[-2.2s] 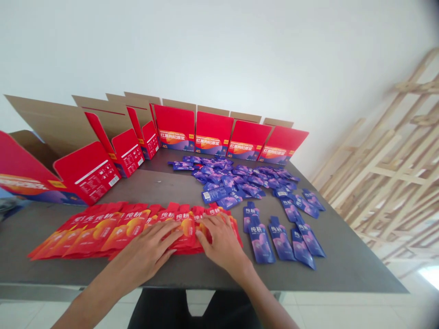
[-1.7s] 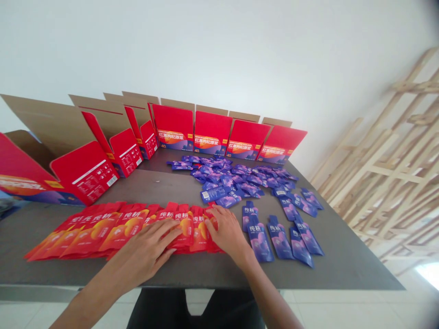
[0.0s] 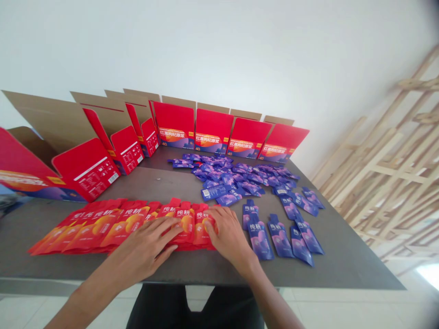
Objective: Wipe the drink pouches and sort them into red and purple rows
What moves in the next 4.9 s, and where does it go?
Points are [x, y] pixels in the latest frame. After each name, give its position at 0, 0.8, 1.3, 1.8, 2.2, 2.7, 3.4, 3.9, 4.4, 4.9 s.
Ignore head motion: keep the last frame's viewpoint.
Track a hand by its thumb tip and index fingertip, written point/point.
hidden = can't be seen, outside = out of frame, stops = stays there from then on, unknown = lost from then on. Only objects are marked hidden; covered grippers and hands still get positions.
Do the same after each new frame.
left hand: [174, 242]/[183, 228] [172, 246]/[182, 232] [173, 248]/[181, 237] [176, 249]/[183, 234] [179, 264]/[190, 253] [221, 299]/[236, 301] [230, 245]/[225, 226] [228, 250]/[224, 230] [230, 250]/[226, 229] [236, 246]/[233, 228]
right hand: [207, 220]/[202, 213] [175, 200]/[169, 206] [177, 202]/[172, 197] [176, 202]/[173, 196] [183, 201]/[179, 195] [255, 241]/[252, 227] [238, 259]/[235, 229] [233, 249]/[235, 222] [231, 252]/[234, 224] [248, 237]/[247, 220]

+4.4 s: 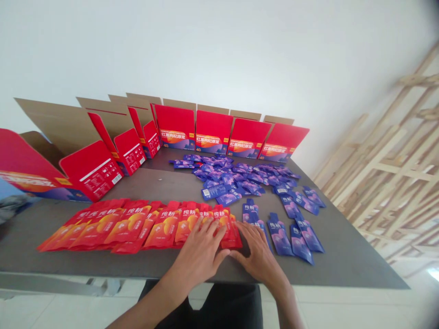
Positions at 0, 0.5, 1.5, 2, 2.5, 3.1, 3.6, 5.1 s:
red drink pouch: [205, 216] [205, 216] [208, 220] [210, 228] stops
left hand: [229, 248]/[226, 228] [234, 245]/[232, 227] [214, 243]/[216, 229] [215, 247]/[212, 228] [208, 245]/[212, 232] [207, 245]/[212, 233] [212, 252]/[219, 238] [266, 259]/[270, 248]
right hand: [231, 250]/[233, 223] [248, 236]/[246, 219] [199, 199]/[192, 200] [193, 204]/[185, 204] [192, 209]/[186, 206] [191, 210]/[184, 205] [203, 199]/[197, 199] [248, 205]/[245, 200]

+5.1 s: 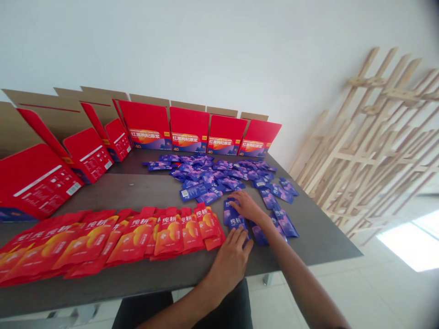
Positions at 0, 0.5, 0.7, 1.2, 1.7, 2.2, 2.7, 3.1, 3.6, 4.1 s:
purple drink pouch: [230, 211] [231, 211] [230, 212] [245, 211] [256, 216] [254, 219] [251, 228] [247, 226] [245, 223] [250, 225]
purple drink pouch: [238, 227] [239, 232] [239, 234] [238, 236] [237, 232] [237, 231] [236, 230] stops
purple drink pouch: [259, 234] [259, 234] [259, 234] [259, 234] [259, 234] [266, 238] [265, 232] [262, 232] [258, 225] [263, 227]
left hand: [248, 252]/[252, 241] [249, 263]/[253, 250] [250, 269]/[254, 254] [252, 271]/[253, 255] [250, 266]/[251, 248] [252, 267]/[249, 244] [237, 264]/[250, 243] [234, 260]/[250, 233] [245, 258]/[256, 232] [249, 254]/[259, 235]
right hand: [230, 201]/[227, 197] [240, 206]/[235, 198] [232, 212]/[226, 206] [248, 211]/[244, 201] [259, 217]/[255, 217] [255, 224]/[253, 212] [260, 238]/[250, 224] [258, 240]/[247, 222] [259, 236]/[253, 219] [263, 235]/[260, 223]

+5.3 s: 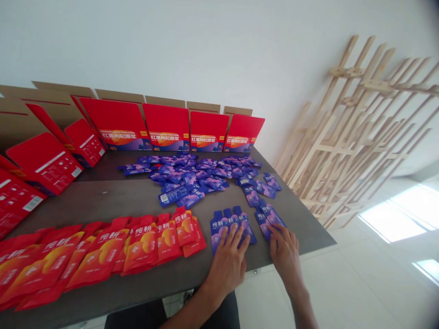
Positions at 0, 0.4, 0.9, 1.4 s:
purple drink pouch: [264, 224] [257, 223] [252, 223] [255, 226]
right hand: [272, 235]/[266, 226] [263, 241]/[257, 228] [258, 244]/[254, 228] [269, 219]/[268, 212]

